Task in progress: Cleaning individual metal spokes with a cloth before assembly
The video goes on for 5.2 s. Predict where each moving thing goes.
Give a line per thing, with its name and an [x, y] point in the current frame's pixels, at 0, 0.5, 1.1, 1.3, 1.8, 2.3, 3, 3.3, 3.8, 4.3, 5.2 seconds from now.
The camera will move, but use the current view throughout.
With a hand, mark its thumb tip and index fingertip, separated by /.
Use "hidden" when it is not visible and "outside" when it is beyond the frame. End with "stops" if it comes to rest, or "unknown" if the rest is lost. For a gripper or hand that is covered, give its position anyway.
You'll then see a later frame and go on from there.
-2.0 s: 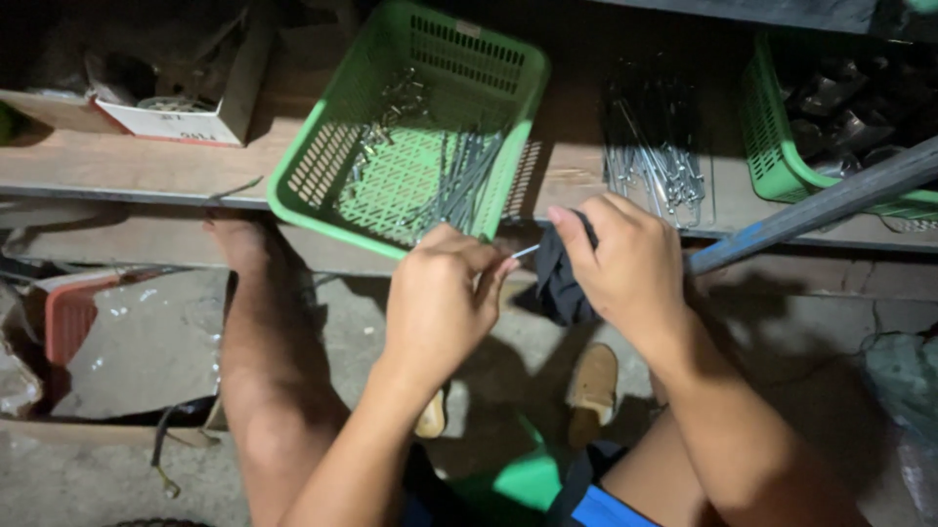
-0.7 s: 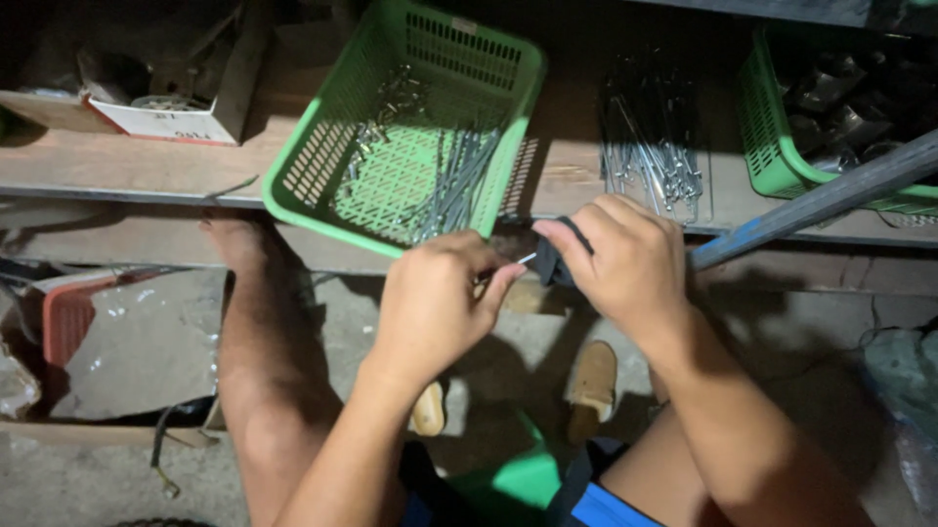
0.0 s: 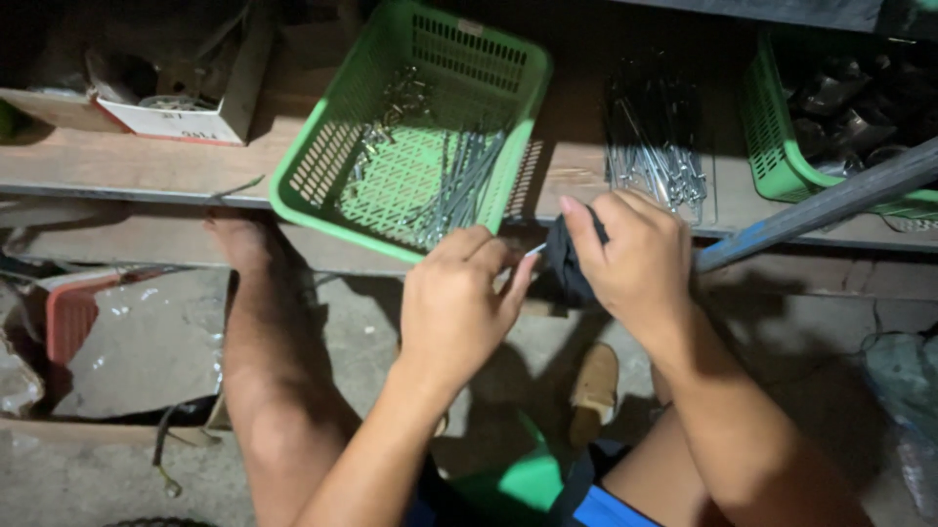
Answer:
black cloth: [569, 263] [568, 306] [581, 241] [577, 268] [584, 257] [573, 371] [572, 247] [569, 272] [562, 261] [577, 260] [541, 320]
thin metal spoke: [538, 250] [560, 264] [533, 249] [541, 255] [538, 238] [543, 305] [529, 245] [530, 243] [518, 246] [543, 233] [530, 254]
left hand: [532, 262]/[512, 267] [541, 283]/[503, 293] [517, 274]/[508, 264] [519, 278]/[519, 271] [522, 257]/[520, 251] [497, 238]/[465, 306] [509, 264]/[503, 271] [518, 261]/[502, 270] [522, 259]/[503, 267] [531, 259]/[507, 263] [531, 255]/[528, 234]
right hand: [564, 197]/[602, 234] [589, 204]/[575, 252] [577, 193]/[601, 218] [586, 189]/[604, 215] [603, 175]/[604, 221] [581, 307]/[567, 317] [567, 185]/[606, 214] [587, 169]/[609, 206] [598, 180]/[565, 179] [605, 193]/[592, 179] [525, 265]/[515, 254]

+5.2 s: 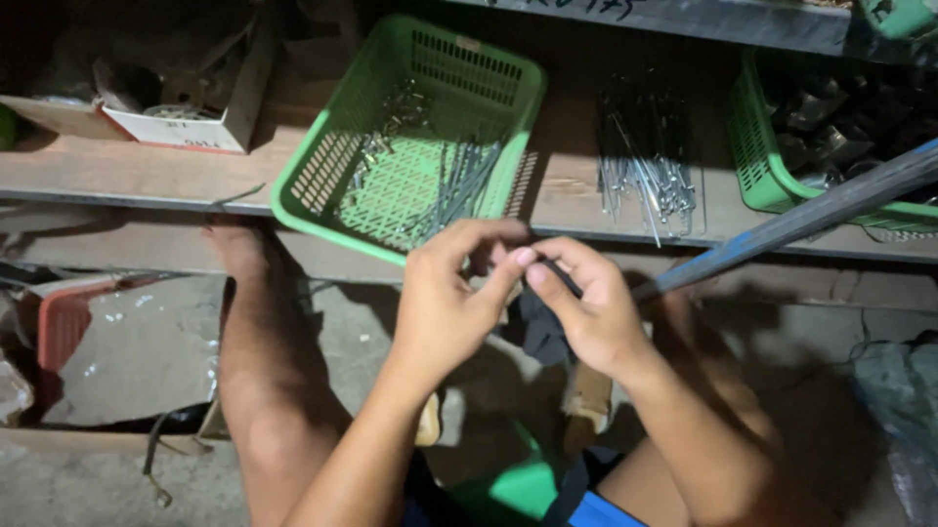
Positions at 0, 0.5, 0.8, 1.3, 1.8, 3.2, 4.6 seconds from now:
black cloth: [539, 322] [553, 340] [557, 301] [564, 255] [484, 304] [559, 324] [607, 326]
thin metal spoke: [529, 258] [490, 236] [465, 214] [500, 255] [463, 243] [524, 257] hidden
left hand: [530, 258]/[527, 238] [426, 209]/[428, 217] [365, 194]/[375, 196] [460, 294]/[452, 306] [453, 264]/[456, 279] [511, 242]/[506, 243] [619, 242]/[637, 258]
right hand: [524, 268]/[514, 258] [539, 263]/[539, 237] [559, 226]/[547, 219] [629, 176]/[597, 178] [469, 239]/[469, 215] [540, 259]/[526, 257] [615, 268]/[601, 283]

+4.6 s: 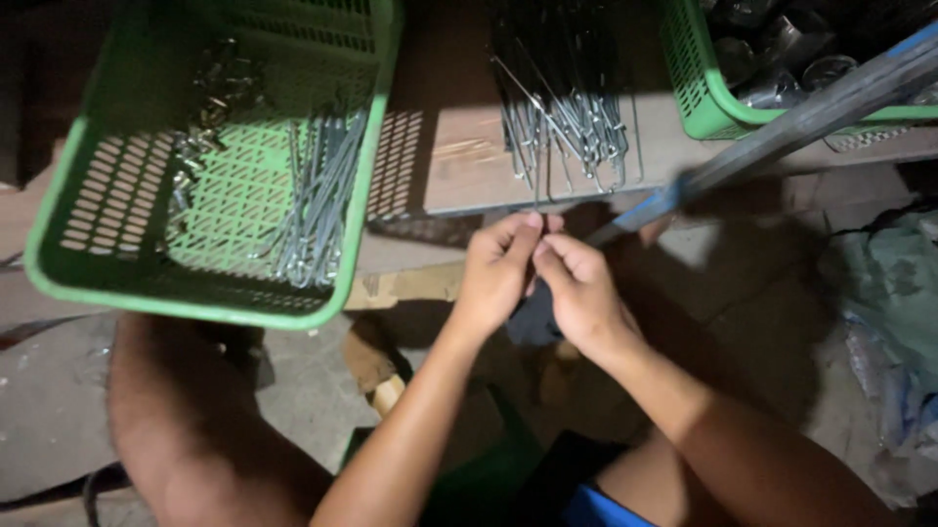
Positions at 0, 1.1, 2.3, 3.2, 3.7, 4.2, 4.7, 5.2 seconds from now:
black cloth: [533, 315] [485, 248] [513, 267] [466, 272] [454, 336] [443, 336] [473, 376] [452, 301]
thin metal spoke: hidden [427, 241] [450, 272] [439, 365] [429, 292] [427, 304] [382, 347] [417, 286]
left hand: [533, 218]/[556, 233] [394, 321]/[399, 310] [394, 342]/[406, 362] [433, 383]/[430, 399] [415, 321]/[442, 328] [415, 326]/[426, 320] [383, 329]/[388, 359] [377, 322]/[380, 352]
right hand: [535, 247]/[523, 265] [529, 173]/[547, 130] [537, 166]/[526, 136] [472, 238]/[507, 277] [454, 257]/[459, 233] [442, 273]/[446, 288] [456, 297]/[456, 332] [445, 253]/[479, 271]

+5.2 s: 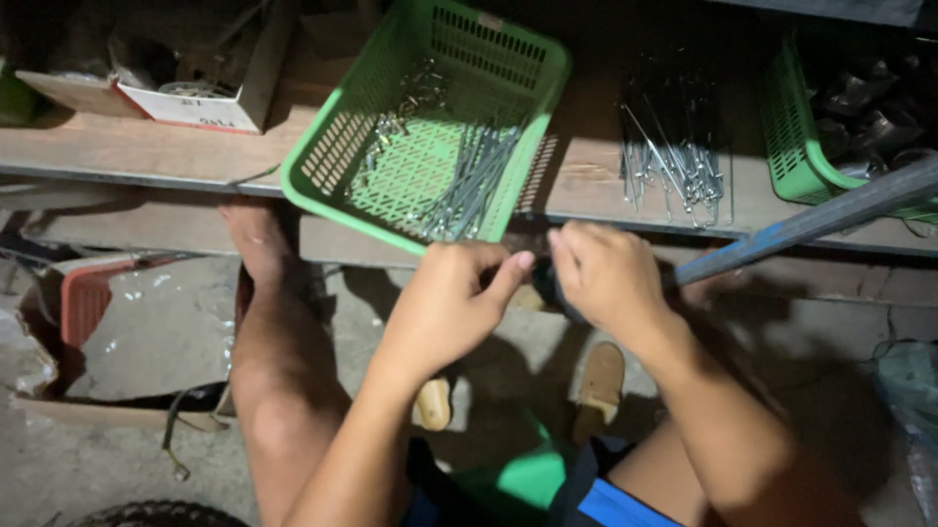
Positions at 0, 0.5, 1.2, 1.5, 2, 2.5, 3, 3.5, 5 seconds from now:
black cloth: [551, 284] [590, 281] [625, 305] [598, 307] [582, 274] [601, 299] [566, 279] [581, 306] [597, 299]
thin metal spoke: [538, 256] [556, 261] [548, 273] [515, 233] [569, 337] [525, 271] [574, 377] [502, 268] [524, 257]
left hand: [521, 265]/[511, 295] [553, 295]/[548, 319] [572, 316]/[556, 301] [551, 268]/[539, 214] [555, 348]/[618, 318] [543, 318]/[571, 297] [540, 341]/[598, 299] [537, 313]/[549, 310] [532, 315]/[556, 283]
right hand: [554, 241]/[579, 263] [608, 198]/[603, 234] [639, 259]/[624, 283] [606, 257]/[607, 281] [611, 206]/[613, 244] [619, 219]/[616, 273] [587, 226]/[590, 274] [593, 236]/[590, 282] [622, 216]/[614, 268]

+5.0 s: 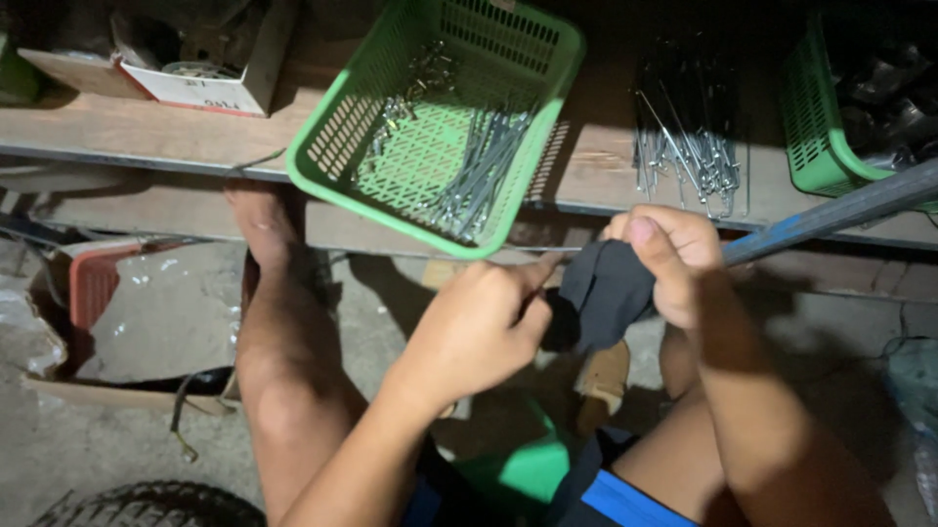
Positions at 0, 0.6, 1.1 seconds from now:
thin metal spoke: [528, 249] [578, 268] [539, 264]
left hand: [535, 309]/[560, 277] [562, 288]/[577, 275] [519, 279]/[515, 285]
right hand: [629, 208]/[619, 261] [662, 216]/[654, 271] [596, 227]/[623, 257]

